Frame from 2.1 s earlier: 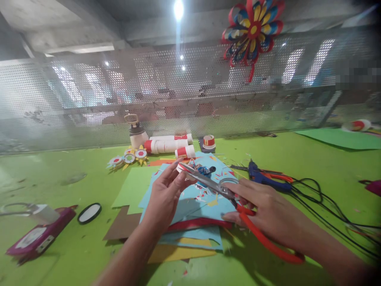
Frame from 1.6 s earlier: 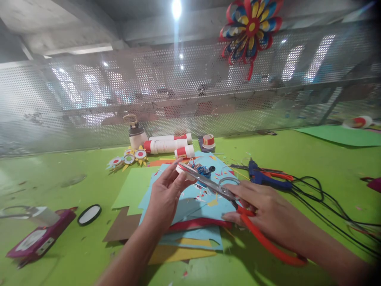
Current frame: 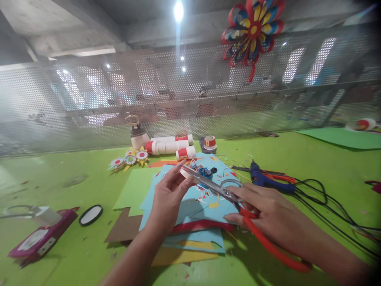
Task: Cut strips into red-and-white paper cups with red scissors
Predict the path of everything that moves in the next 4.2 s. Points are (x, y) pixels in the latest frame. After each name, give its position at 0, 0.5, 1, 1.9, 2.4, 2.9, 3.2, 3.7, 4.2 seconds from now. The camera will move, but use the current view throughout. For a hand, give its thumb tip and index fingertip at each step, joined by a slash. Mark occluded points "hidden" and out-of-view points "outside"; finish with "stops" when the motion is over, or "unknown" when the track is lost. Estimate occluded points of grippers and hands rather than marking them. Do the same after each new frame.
red and yellow handled scissors: (241, 208) (240, 208) (241, 208) (241, 209) (243, 203) (244, 198) (250, 206) (243, 213) (241, 213)
white paper cup base: (188, 173) (188, 173) (188, 174) (187, 174) (186, 172) (183, 171) (174, 170) (169, 172) (184, 178)
left hand: (192, 176)/(185, 160) (194, 178)/(185, 159) (195, 178)/(186, 160) (195, 181)/(179, 165) (195, 181)/(181, 165) (186, 173)/(181, 164) (170, 167)/(175, 164) (162, 166)/(174, 166) (185, 176)/(186, 163)
right hand: (230, 216)/(226, 192) (229, 215)/(225, 191) (229, 216)/(225, 193) (229, 215)/(225, 192) (229, 209)/(226, 189) (230, 203)/(225, 187) (238, 213)/(231, 193) (249, 216)/(235, 202) (245, 211)/(235, 198)

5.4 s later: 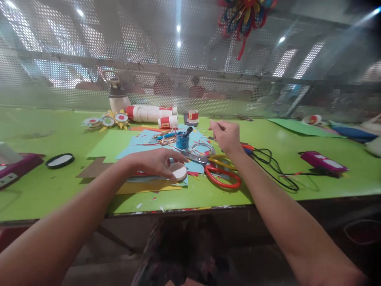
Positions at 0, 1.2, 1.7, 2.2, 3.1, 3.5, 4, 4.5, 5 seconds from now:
red and yellow handled scissors: (211, 166) (211, 166) (211, 166) (211, 166) (209, 162) (210, 161) (238, 155) (224, 155) (220, 151)
white paper cup base: (178, 171) (175, 177) (176, 174) (174, 170) (172, 164) (172, 162) (170, 152) (161, 141) (156, 144)
left hand: (176, 179)/(188, 164) (178, 184)/(184, 166) (174, 183)/(181, 168) (177, 181)/(180, 166) (178, 178)/(179, 170) (177, 174)/(181, 165) (176, 157)/(178, 153) (167, 145)/(169, 140) (166, 143)/(171, 143)
right hand: (211, 121)/(210, 132) (217, 123)/(214, 132) (209, 127)/(209, 128) (207, 129)/(208, 137) (224, 172)/(211, 162) (224, 174)/(211, 157) (247, 167)/(245, 153) (229, 163)/(233, 154) (222, 159)/(223, 152)

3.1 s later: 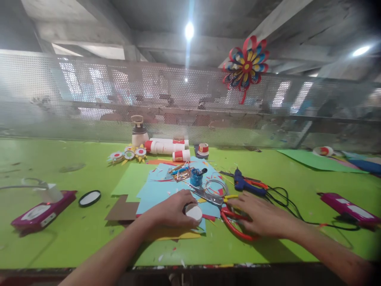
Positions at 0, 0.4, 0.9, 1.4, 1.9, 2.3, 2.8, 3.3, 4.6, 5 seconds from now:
red and yellow handled scissors: (225, 207) (226, 206) (253, 200) (239, 199) (238, 200) (242, 203) stops
white paper cup base: (193, 213) (192, 210) (190, 199) (181, 186) (178, 191) stops
red-and-white paper cup: (203, 150) (203, 150) (203, 150) (203, 150) (203, 150) (203, 150) (203, 150) (203, 150) (215, 143) (216, 173)
left hand: (197, 225)/(197, 214) (196, 221)/(198, 208) (195, 202)/(195, 194) (186, 188)/(185, 180) (185, 186)/(188, 183) (183, 195)/(185, 176) (182, 197)/(182, 180) (179, 195)/(185, 186) (181, 179)/(181, 172) (187, 173)/(189, 174)
right hand: (242, 218)/(226, 204) (241, 220)/(226, 198) (264, 213)/(260, 196) (245, 205)/(247, 194) (238, 202)/(237, 194) (217, 210)/(213, 201) (217, 179)/(214, 179) (233, 149)/(233, 149) (224, 151)/(223, 148) (235, 181)/(226, 176)

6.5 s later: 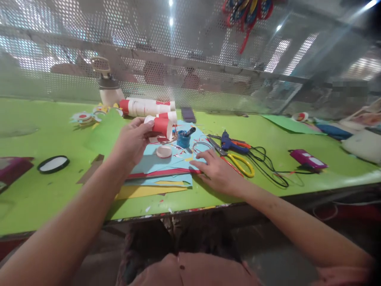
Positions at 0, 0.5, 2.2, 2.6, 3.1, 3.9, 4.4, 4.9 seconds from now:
red-and-white paper cup: (159, 128) (148, 126) hidden (151, 150) (150, 148) (149, 152) (151, 156) (177, 140)
stack of colored paper sheets: (167, 164) (167, 164) hidden (167, 158) (166, 156) (166, 157) (168, 161) (170, 165)
left hand: (155, 123)/(155, 122) (148, 121)/(144, 107) unknown
right hand: (199, 172)/(191, 166) (193, 183)/(184, 175) (194, 159)/(187, 157) (197, 181)/(192, 182) (183, 181)/(182, 180) (185, 181)/(183, 182) (199, 173)/(197, 173) (204, 146)/(202, 145)

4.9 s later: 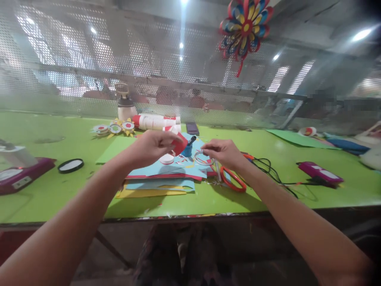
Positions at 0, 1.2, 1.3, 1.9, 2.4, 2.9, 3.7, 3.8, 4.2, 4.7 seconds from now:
red-and-white paper cup: (177, 143) (187, 150) (188, 151) (190, 156) (187, 147) (191, 148) (191, 148) (191, 148) (191, 148) (189, 146)
left hand: (175, 147)/(181, 144) (192, 149)/(185, 137) (192, 149)/(185, 137) (197, 156)/(188, 141) (194, 148)/(181, 130) (195, 148)/(186, 136) (200, 149)/(202, 150) (199, 150)/(201, 150) (200, 151)/(198, 150) (196, 148)/(194, 147)
right hand: (204, 151)/(202, 151) (195, 153)/(196, 154) (194, 153)/(195, 156) (193, 154)/(193, 154) (198, 143)/(201, 152) (196, 148)/(201, 154) (196, 147)/(200, 153) (196, 147)/(201, 153) (195, 148)/(201, 153) (199, 144)/(201, 150)

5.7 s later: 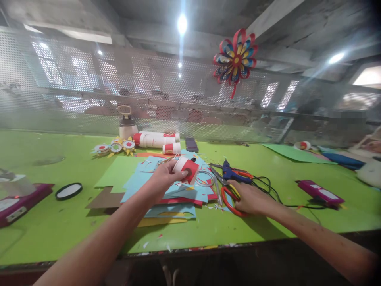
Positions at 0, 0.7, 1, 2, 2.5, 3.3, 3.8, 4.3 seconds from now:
red and yellow handled scissors: (228, 191) (258, 193) (253, 196) (234, 208) (233, 208) (228, 204) (228, 204) (230, 213)
red-and-white paper cup: (186, 169) (183, 168) (187, 172) (191, 177) (191, 178) (194, 182) (192, 184) (184, 177)
left hand: (191, 171)/(191, 170) (187, 168)/(187, 166) (191, 172)/(190, 170) (195, 180)/(196, 177) (196, 180)/(195, 179) (197, 184)/(195, 187) (199, 187)/(196, 188) (191, 176)/(189, 177)
right hand: (239, 202)/(228, 184) (258, 205)/(246, 187) unknown

